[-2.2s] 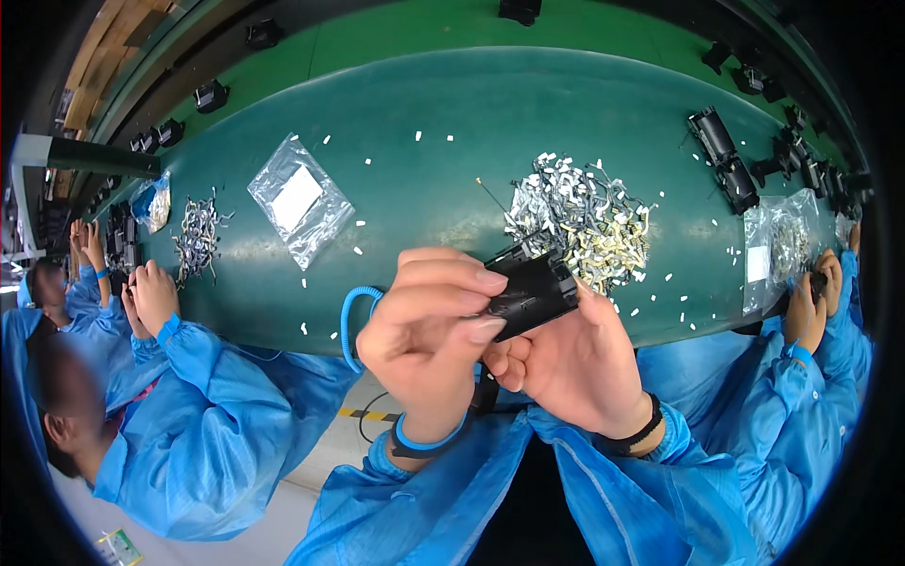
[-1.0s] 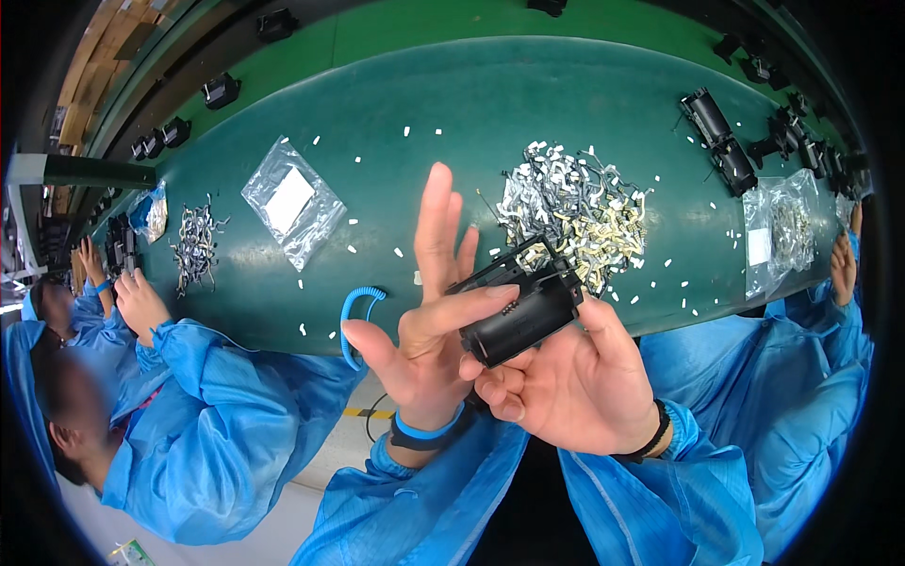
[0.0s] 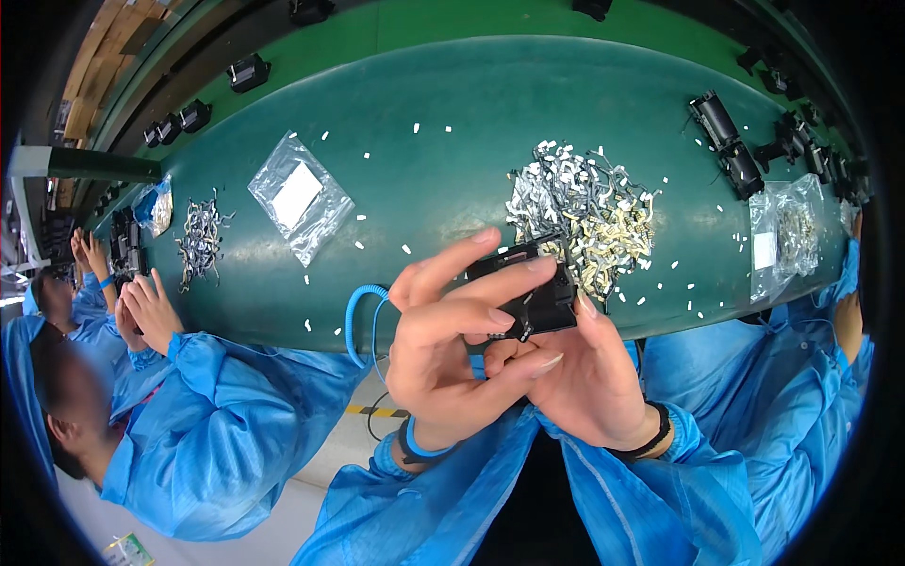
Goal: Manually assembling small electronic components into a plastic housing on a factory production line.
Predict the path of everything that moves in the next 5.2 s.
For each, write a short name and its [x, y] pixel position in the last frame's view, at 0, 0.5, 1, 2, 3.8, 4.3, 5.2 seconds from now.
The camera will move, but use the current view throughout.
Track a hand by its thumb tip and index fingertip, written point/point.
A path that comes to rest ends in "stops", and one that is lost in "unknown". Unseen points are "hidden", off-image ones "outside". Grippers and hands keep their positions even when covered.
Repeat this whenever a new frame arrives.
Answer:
left hand: [557, 341]/[496, 314] [526, 308]/[465, 288] [513, 303]/[459, 284] [536, 318]/[506, 272] [562, 328]/[526, 278] [556, 333]/[526, 288] [573, 352]/[518, 283]
right hand: [575, 295]/[514, 270] [571, 298]/[519, 266] [573, 308]/[527, 258] [573, 309]/[548, 250] [578, 315]/[580, 294] [573, 323]/[582, 320] [572, 324]/[582, 321]

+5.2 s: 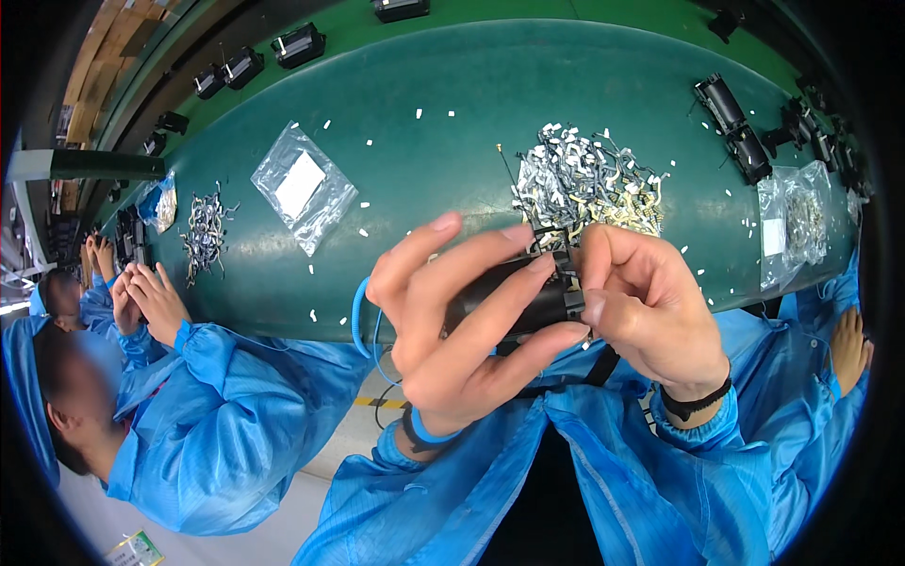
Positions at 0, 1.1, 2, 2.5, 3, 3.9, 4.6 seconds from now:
black plastic housing with wires: [523, 287] [508, 295] [515, 296] [514, 297] [518, 302] [520, 309] [533, 287]
left hand: [584, 338]/[526, 265] [566, 327]/[502, 238] [569, 330]/[524, 281] [571, 329]/[535, 262] [538, 297]/[532, 272] [552, 340]/[515, 263] [529, 285]/[522, 259]
right hand: [583, 308]/[593, 304] [581, 291]/[586, 275] [566, 314]/[573, 301] [570, 292]/[575, 276] [582, 301]/[585, 280] [590, 290]/[591, 281] [548, 321]/[591, 238]

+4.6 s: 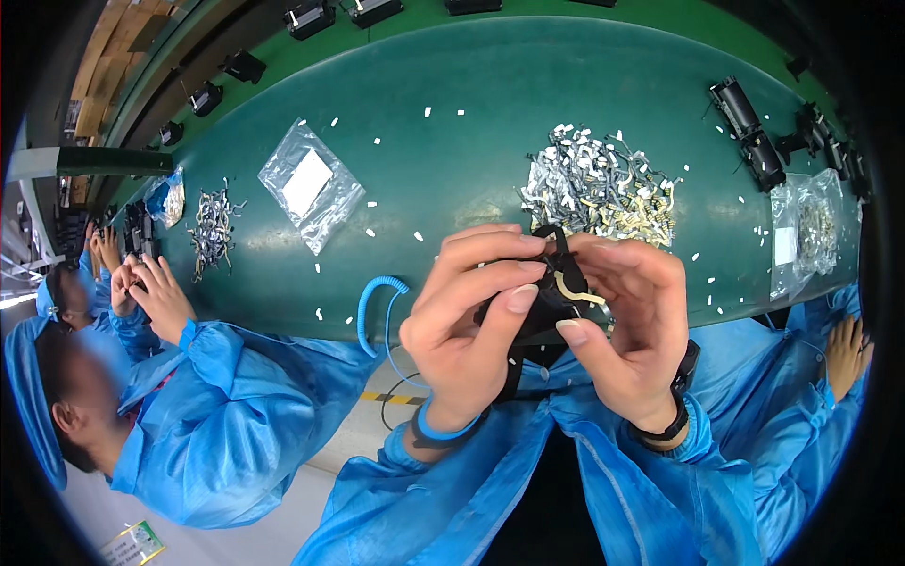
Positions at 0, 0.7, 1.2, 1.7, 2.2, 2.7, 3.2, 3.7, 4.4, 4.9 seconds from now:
black plastic housing with wires: [540, 294] [536, 300] [542, 306] [537, 305] [559, 307] [573, 273] [529, 235] [559, 241] [569, 243] [568, 251]
left hand: [536, 293]/[529, 266] [559, 333]/[525, 241] [567, 338]/[545, 270] [568, 330]/[555, 271] [561, 308]/[561, 274] [555, 308]/[557, 289] [542, 310]/[557, 291] [558, 317]/[563, 293] [563, 322]/[571, 292] [557, 297]/[555, 281]
right hand: [555, 329]/[601, 246] [560, 330]/[561, 280] [581, 356]/[624, 319] [576, 343]/[601, 322] [584, 310]/[591, 281] [596, 301]/[639, 249] [601, 286]/[610, 263] [604, 295]/[611, 285] [614, 287]/[622, 276] [615, 297]/[606, 278]

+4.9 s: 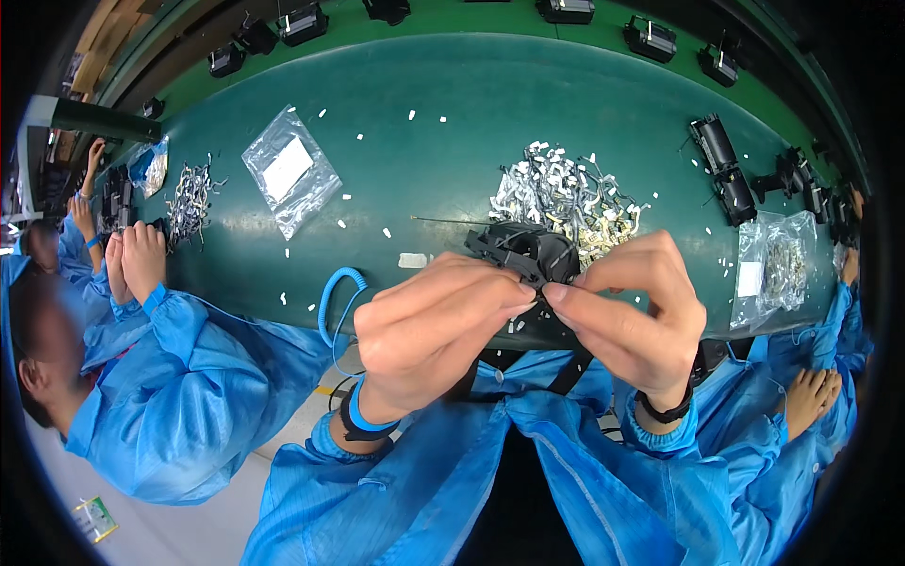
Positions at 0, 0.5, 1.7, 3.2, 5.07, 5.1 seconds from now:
black plastic housing with wires: [526, 259] [538, 280] [527, 305] [559, 94] hidden hidden
left hand: [512, 301]/[510, 285] [517, 317]/[524, 292] [501, 342]/[501, 320] [544, 339]/[553, 326] [449, 348]/[423, 303] [462, 347]/[450, 310]
right hand: [568, 307]/[559, 287] [566, 331]/[563, 302] [555, 329]/[548, 318] [599, 79]/[584, 63] [595, 225]/[602, 222] [599, 222]/[605, 219]

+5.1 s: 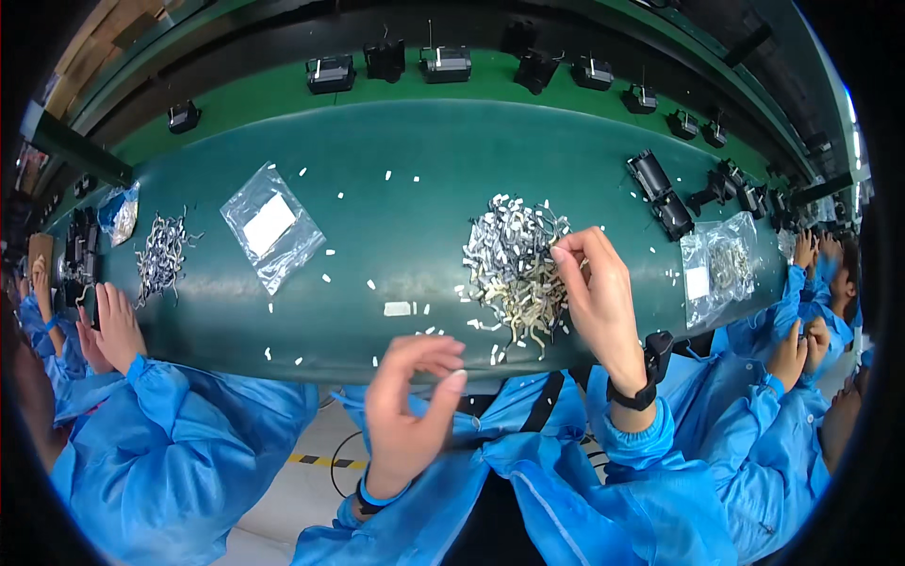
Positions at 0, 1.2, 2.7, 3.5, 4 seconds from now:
short yellow connector cable: hidden hidden [541, 326] [535, 326] [536, 306]
left hand: [458, 377]/[446, 344] [633, 318]/[587, 125] [524, 325]/[524, 311] [526, 343]/[525, 317] [525, 311]/[522, 297]
right hand: [558, 256]/[563, 253] [542, 341]/[542, 328] [547, 333]/[563, 307] [540, 324]/[554, 296] [551, 312]/[555, 297]

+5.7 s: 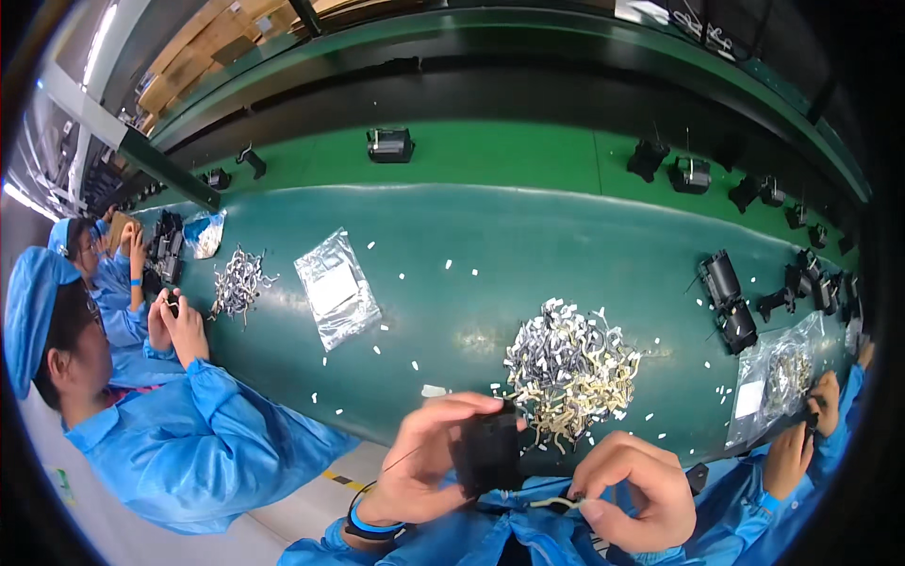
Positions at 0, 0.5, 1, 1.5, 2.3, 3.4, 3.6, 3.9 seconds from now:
black plastic housing with wires: [488, 450] [486, 435] [491, 414] [488, 416] [505, 406] [497, 399] [498, 399] [515, 406]
short yellow connector cable: [554, 502] [586, 469] [572, 442] [551, 430] [553, 414] [560, 402] stops
left hand: [502, 498]/[456, 408] [435, 433]/[509, 377] [453, 393]/[506, 362] [463, 400]/[496, 359] [472, 388]/[480, 351] [466, 387]/[487, 353] [451, 379]/[501, 358] [467, 393]/[499, 367]
right hand: [583, 504]/[593, 495] [602, 467]/[627, 462] [591, 448]/[589, 440] [565, 447]/[567, 442] [561, 428]/[565, 423] [565, 412]/[576, 392] [550, 421]/[562, 398] [562, 422]/[567, 419]

